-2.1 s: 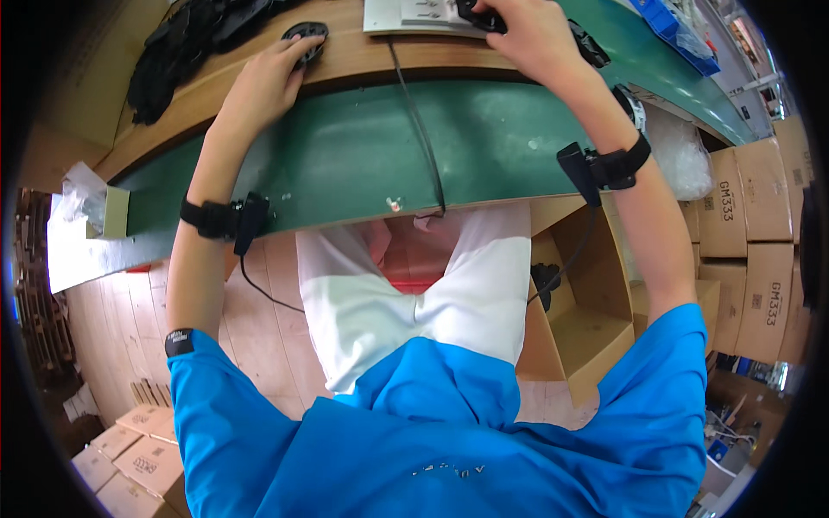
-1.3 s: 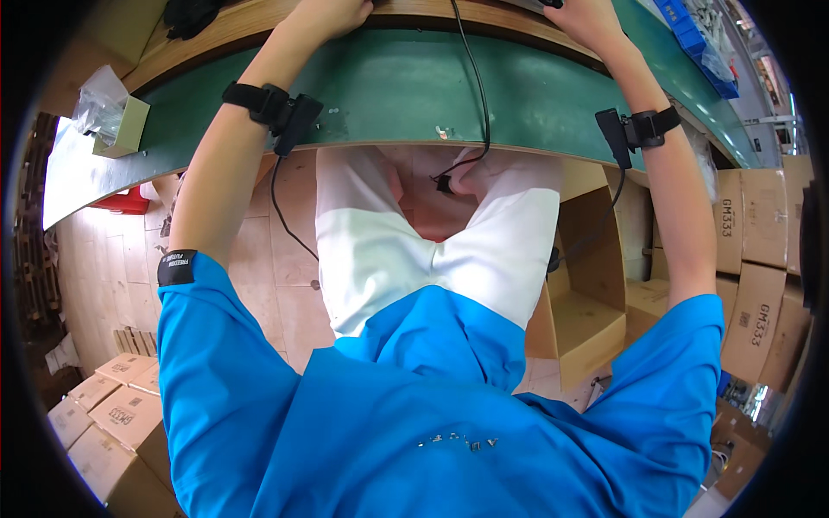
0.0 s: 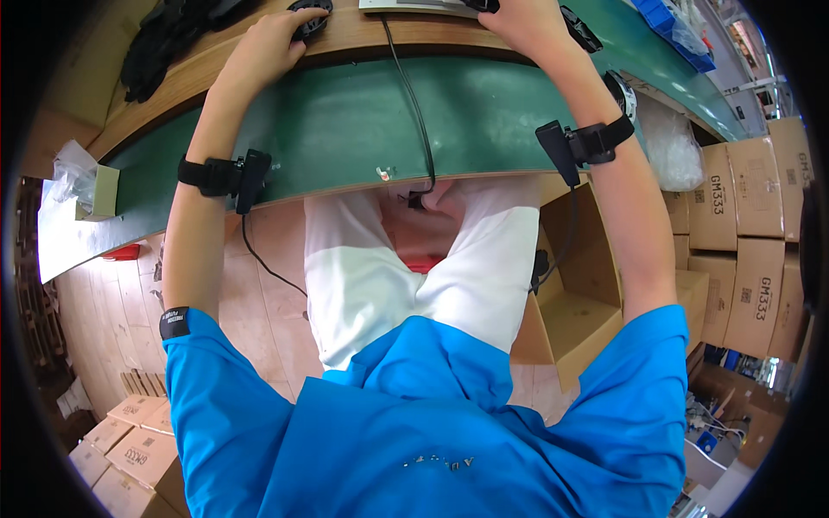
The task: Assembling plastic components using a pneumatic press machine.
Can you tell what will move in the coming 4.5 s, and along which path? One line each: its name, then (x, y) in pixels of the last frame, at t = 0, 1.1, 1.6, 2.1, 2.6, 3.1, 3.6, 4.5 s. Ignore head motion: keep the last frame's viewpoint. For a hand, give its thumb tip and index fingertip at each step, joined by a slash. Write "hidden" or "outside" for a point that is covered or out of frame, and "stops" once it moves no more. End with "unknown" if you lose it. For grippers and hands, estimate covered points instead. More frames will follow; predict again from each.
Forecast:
black oval plastic base plate: (482, 4) outside outside outside outside outside outside (473, 0)
right hand: (490, 7)/outside (485, 22)/outside (484, 24)/(476, 0) (485, 26)/(476, 3) (485, 14)/outside (484, 14)/outside (486, 2)/outside (490, 5)/outside

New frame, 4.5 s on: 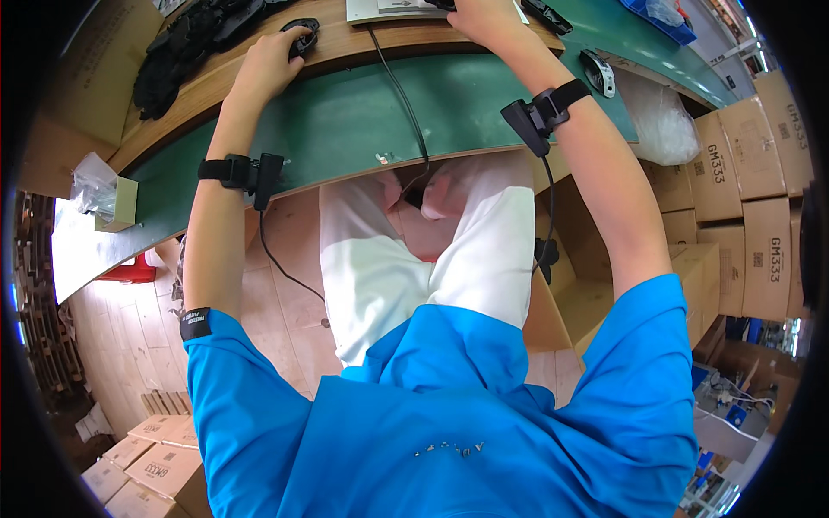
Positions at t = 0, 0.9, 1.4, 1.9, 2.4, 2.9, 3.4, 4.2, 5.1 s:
black oval plastic base plate: (443, 4) outside outside outside outside outside outside (597, 233) (537, 263)
black oval plastic base plate: (301, 36) (296, 41) (296, 41) (296, 41) (297, 37) (295, 40) (295, 39) outside outside
left hand: (297, 57)/(306, 29) (289, 65)/(305, 33) (291, 69)/(304, 40) (290, 69)/(304, 37) (292, 63)/(304, 34) (292, 66)/(304, 36) (290, 61)/(301, 33) (431, 16)/outside (432, 20)/(459, 1)
right hand: (459, 5)/outside (455, 13)/(448, 1) (459, 18)/(449, 6) (461, 15)/(450, 7) (456, 14)/outside (458, 12)/(449, 2) (453, 16)/(445, 2) (585, 235)/(587, 220) (532, 263)/(532, 258)

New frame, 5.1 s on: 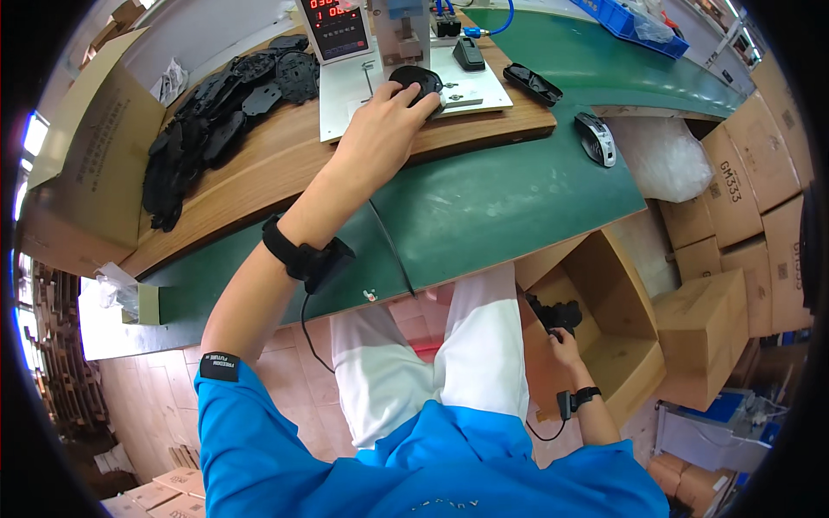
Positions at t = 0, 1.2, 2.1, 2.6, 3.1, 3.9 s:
black oval plastic base plate: (416, 89) (415, 92) (413, 93) (412, 92) (419, 93) (582, 367)
black oval plastic base plate: hidden hidden hidden (273, 173) (290, 158) (408, 91)
left hand: (408, 122)/(432, 94) (400, 124)/(418, 82) (204, 136)/(199, 138) (270, 195)/(261, 172) (284, 183)/(286, 155) (397, 119)/(424, 93)
right hand: (550, 334)/(551, 329) (435, 117)/(427, 97) (435, 120)/(427, 100) (437, 118)/(425, 97) (442, 114)/(435, 98) (575, 367)/(580, 360)

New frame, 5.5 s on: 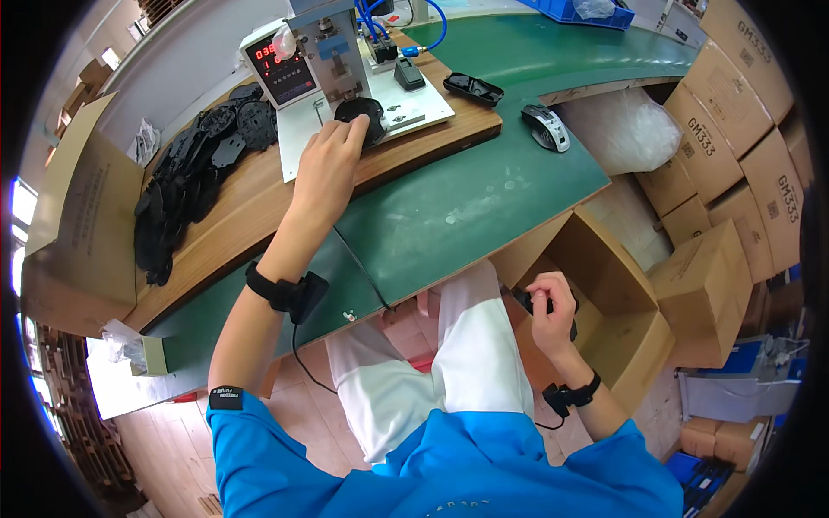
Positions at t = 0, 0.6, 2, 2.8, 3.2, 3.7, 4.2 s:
black oval plastic base plate: (360, 122) (362, 120) (375, 98) (443, 73) (434, 52) (436, 63) (426, 54)
left hand: (346, 152)/(363, 118) (354, 151)/(358, 117) (226, 213)/(216, 200) (232, 208)/(222, 197) (233, 224)/(221, 202) stops
right hand: (537, 290)/(534, 288) (384, 135)/(376, 125) (402, 103)/(388, 74) (448, 59)/(450, 31) (425, 37)/(416, 17) (415, 43)/(421, 18) (412, 70)/(430, 19)

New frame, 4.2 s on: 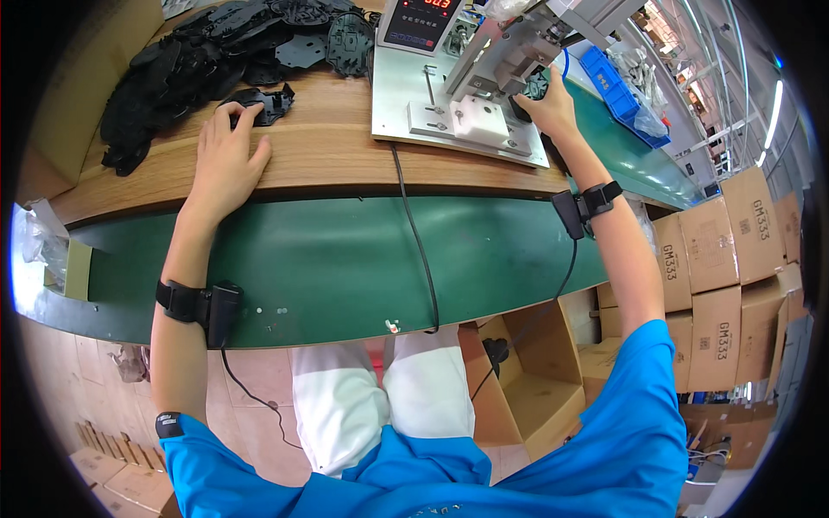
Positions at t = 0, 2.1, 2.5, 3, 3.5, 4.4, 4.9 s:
black oval plastic base plate: (259, 105) hidden (262, 109) (255, 111) (248, 113) (288, 148) (379, 146)
right hand: (512, 96)/(553, 64) (509, 100)/(548, 67) (537, 106)/(570, 81) (550, 357)/(561, 356) (496, 369)/(492, 373) (344, 207)/(311, 154) (414, 181)/(395, 155)

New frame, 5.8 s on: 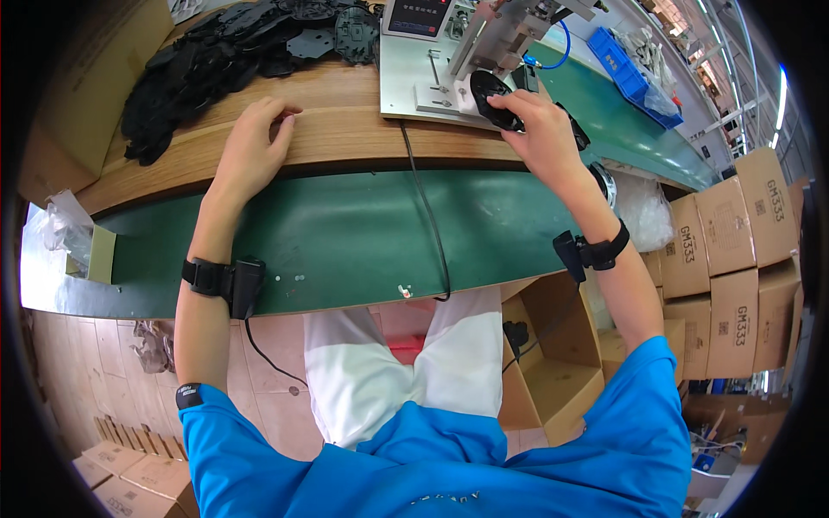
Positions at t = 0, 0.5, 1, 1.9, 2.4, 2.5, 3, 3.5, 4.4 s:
black oval plastic base plate: (495, 101) (495, 103) (495, 104) (491, 102) (498, 98) (499, 98) (507, 94) (582, 321) (550, 347)
black oval plastic base plate: hidden hidden (230, 104) (238, 92) (271, 95) (265, 96) (267, 87) (444, 108) (488, 97)
left hand: (289, 118)/(294, 110) (234, 117)/(225, 94) (234, 119)/(230, 94) (241, 94)/(245, 60) (276, 102)/(279, 81) (269, 101)/(268, 80) (266, 96)/(269, 74) (417, 135)/(465, 123) (466, 125)/(503, 112)

